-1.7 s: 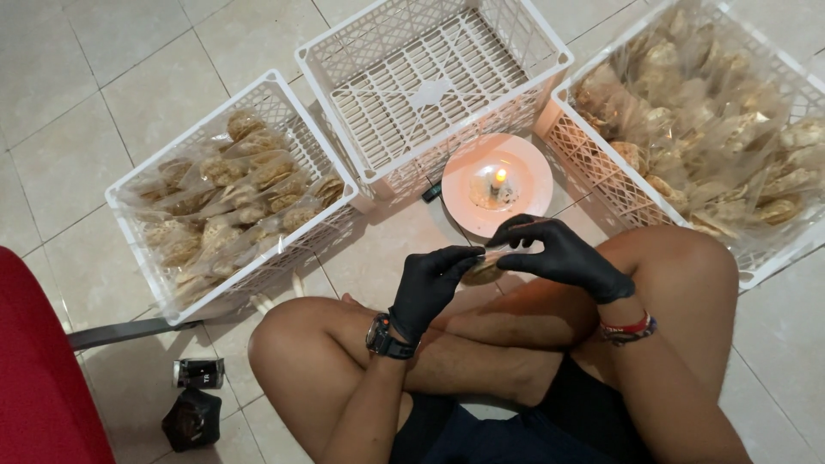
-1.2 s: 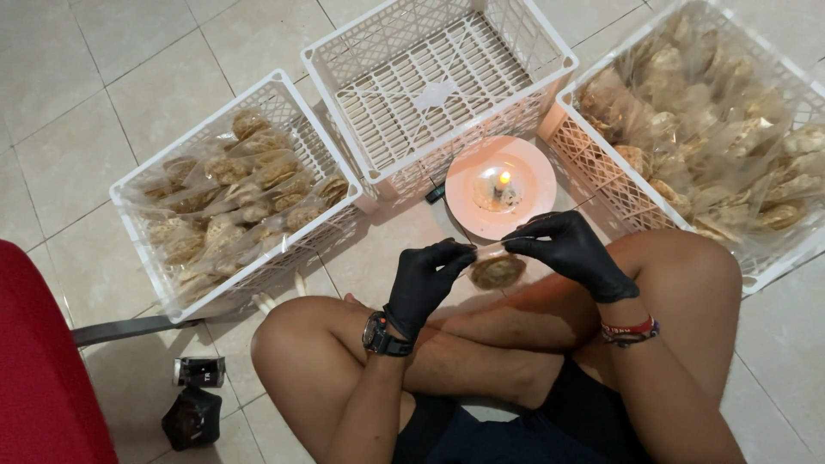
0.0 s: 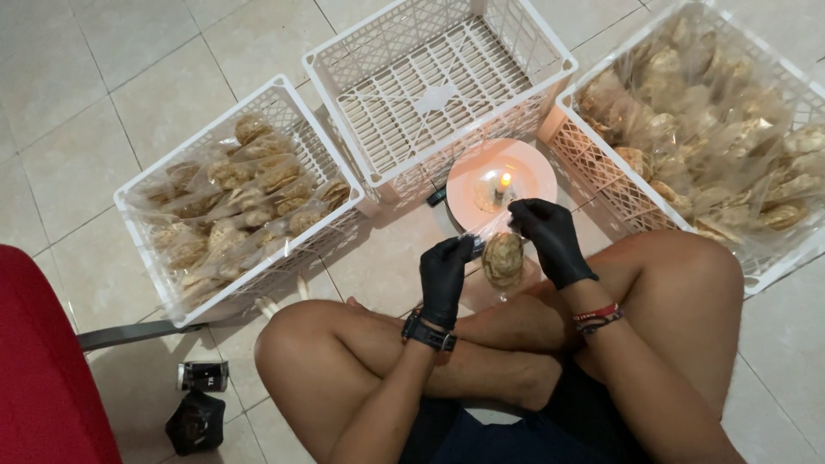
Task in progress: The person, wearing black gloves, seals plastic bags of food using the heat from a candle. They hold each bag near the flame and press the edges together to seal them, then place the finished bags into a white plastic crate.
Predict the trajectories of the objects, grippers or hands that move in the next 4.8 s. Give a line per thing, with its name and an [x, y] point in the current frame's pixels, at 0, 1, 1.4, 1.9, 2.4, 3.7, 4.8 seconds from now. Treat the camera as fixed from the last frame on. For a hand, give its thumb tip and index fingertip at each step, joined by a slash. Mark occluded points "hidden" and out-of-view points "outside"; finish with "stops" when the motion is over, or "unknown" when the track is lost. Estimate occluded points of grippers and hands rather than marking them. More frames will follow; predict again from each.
clear plastic bag of round crackers: [501, 256] [517, 244] [515, 254] [503, 268] [511, 273] [493, 262] [488, 259]
left hand: [472, 239]/[472, 240] [490, 231]/[486, 228] [491, 236]/[488, 234] [479, 246]/[477, 238] [486, 246]/[483, 245] [483, 247]/[478, 251] [472, 234]/[478, 235]
right hand: [508, 207]/[510, 208] [519, 208]/[520, 199] [521, 222]/[511, 198] [517, 233]/[505, 217] [523, 240]/[511, 212] [550, 207]/[545, 190] [514, 238]/[522, 236]

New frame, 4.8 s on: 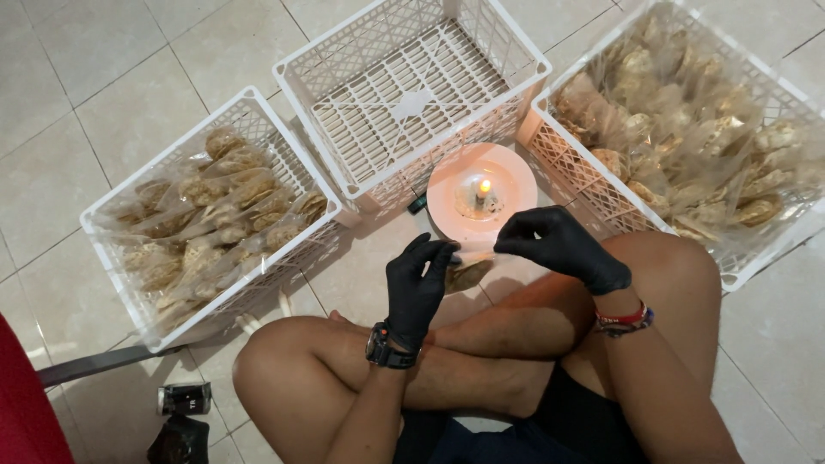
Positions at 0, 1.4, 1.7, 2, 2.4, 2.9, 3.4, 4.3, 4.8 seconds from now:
clear plastic bag of round crackers: [468, 271] [505, 238] [514, 232] [520, 228] [520, 225] [517, 227] [517, 226] [516, 219] [516, 215]
left hand: [450, 246]/[456, 247] [470, 233]/[477, 231] [479, 234]/[489, 239] [489, 244]/[498, 256] [486, 242]/[495, 250] [488, 240]/[496, 249] [490, 237]/[500, 247] [484, 229]/[490, 233] [481, 221]/[487, 225]
right hand: [493, 249]/[500, 246] [507, 196]/[509, 192] [512, 196]/[509, 187] [500, 192]/[501, 198] [497, 188]/[501, 196] [498, 188]/[500, 190] [499, 186]/[501, 190] [500, 174]/[500, 173] [502, 171]/[502, 170]

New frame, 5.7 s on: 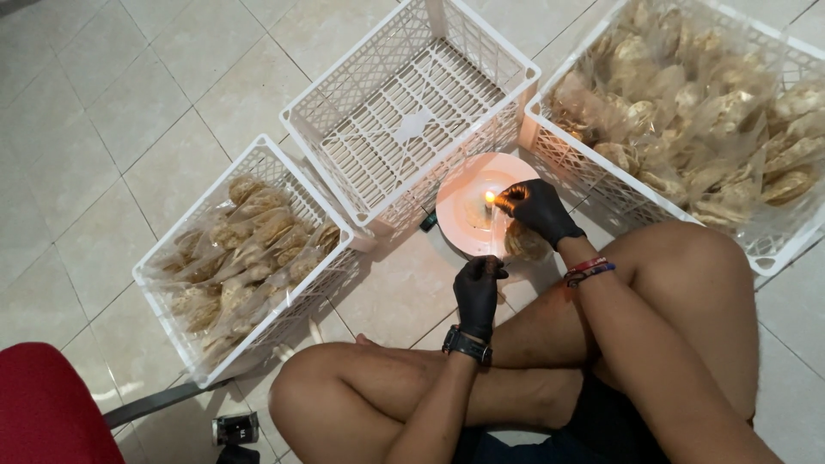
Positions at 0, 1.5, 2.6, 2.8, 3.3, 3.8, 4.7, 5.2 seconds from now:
clear plastic bag of round crackers: [523, 238] [524, 223] [499, 248] [496, 248] [496, 246] [491, 247] [485, 246] [502, 242]
left hand: [494, 258]/[501, 263] [487, 230]/[491, 232] [458, 229]/[464, 229] [457, 221]/[467, 225] [457, 219]/[467, 225] [454, 220]/[462, 221] [450, 220]/[459, 223] [467, 213]/[473, 215]
right hand: [499, 202]/[503, 210] [510, 185]/[513, 190] [510, 201]/[508, 209] [515, 204]/[513, 210] [519, 203]/[514, 207] [512, 206]/[508, 210] [504, 201]/[501, 209] [526, 201]/[521, 211]

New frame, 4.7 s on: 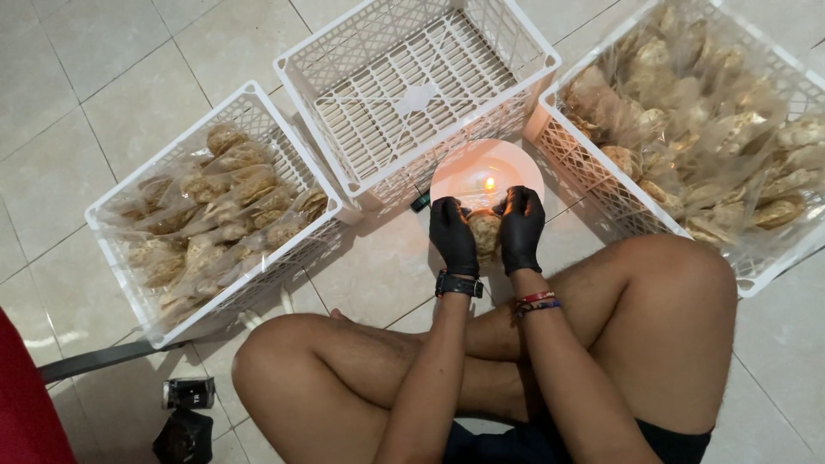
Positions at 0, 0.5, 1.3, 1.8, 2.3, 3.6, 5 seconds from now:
clear plastic bag of round crackers: [485, 232] [501, 230] [513, 232] [504, 229] [494, 232] [518, 232] [482, 236]
left hand: [451, 201]/[460, 205] [470, 196]/[476, 199] [484, 194]/[490, 199] [472, 194]/[479, 196] [463, 197]/[468, 200] [489, 192]/[495, 198] [445, 204]/[455, 212]
right hand: [511, 188]/[506, 196] [531, 191]/[525, 201] [549, 199]/[540, 201] [536, 192]/[528, 202] [522, 191]/[517, 198] [549, 200]/[543, 206] [506, 191]/[502, 196]

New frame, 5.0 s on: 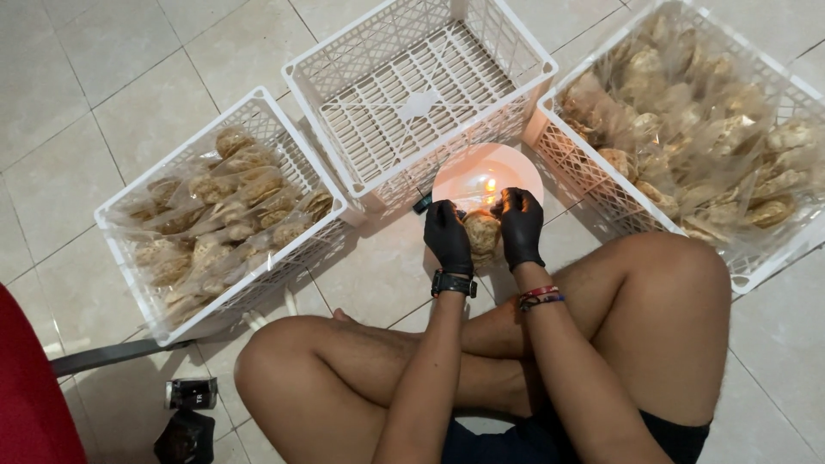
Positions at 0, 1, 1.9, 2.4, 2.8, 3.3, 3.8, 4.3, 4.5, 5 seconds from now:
clear plastic bag of round crackers: [481, 233] [485, 262] [489, 261] [483, 256] [479, 251] [480, 237] [496, 234] [520, 226] [518, 225] [500, 230]
left hand: [445, 203]/[455, 210] [463, 232]/[470, 239] [478, 232]/[481, 238] [462, 226]/[468, 231] [451, 225]/[459, 228] [442, 217]/[452, 222] [458, 208]/[465, 210] [494, 191]/[495, 196] [488, 191]/[493, 200] [468, 199]/[470, 201]
right hand: [504, 190]/[501, 195] [489, 233]/[494, 230] [480, 228]/[485, 225] [490, 229]/[498, 226] [488, 224]/[495, 221] [493, 201]/[494, 201] [509, 190]/[510, 191] [546, 191]/[545, 195] [542, 190]/[540, 194] [517, 191]/[519, 193]

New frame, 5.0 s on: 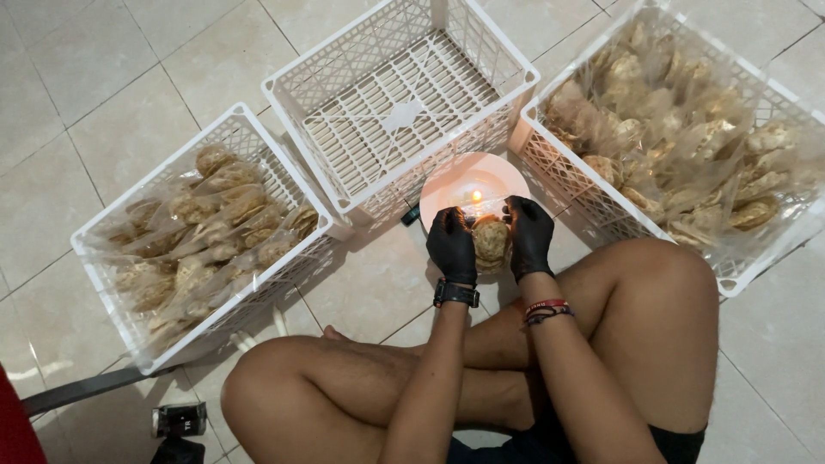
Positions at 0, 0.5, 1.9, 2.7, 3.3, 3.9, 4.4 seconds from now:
clear plastic bag of round crackers: [490, 240] [476, 244] [439, 298] [451, 303] [446, 296] [442, 254] [460, 251]
left hand: [457, 209]/[459, 211] [438, 218]/[446, 225] [411, 273]/[417, 275] [432, 277]/[440, 285] [421, 270]/[428, 275] [406, 234]/[411, 236] [421, 223]/[428, 227]
right hand: [506, 199]/[507, 202] [489, 202]/[489, 203] [443, 266]/[446, 256] [430, 268]/[435, 269] [446, 267]/[454, 264] [457, 219]/[463, 212] [476, 211]/[477, 213]

